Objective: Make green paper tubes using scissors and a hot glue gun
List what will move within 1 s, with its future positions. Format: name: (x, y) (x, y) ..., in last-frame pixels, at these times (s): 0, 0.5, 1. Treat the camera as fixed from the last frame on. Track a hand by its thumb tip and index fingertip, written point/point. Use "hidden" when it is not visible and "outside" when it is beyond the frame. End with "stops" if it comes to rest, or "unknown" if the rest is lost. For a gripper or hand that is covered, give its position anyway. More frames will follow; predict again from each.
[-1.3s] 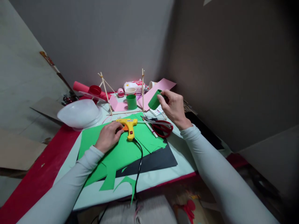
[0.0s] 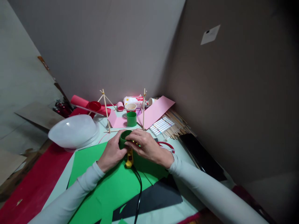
green paper tube: (124, 139) (143, 118) (118, 116)
left hand: (127, 146)/(131, 133) (104, 126)/(105, 127) (102, 140)/(104, 142)
right hand: (125, 143)/(126, 143) (143, 117)/(145, 118) (115, 120)/(115, 115)

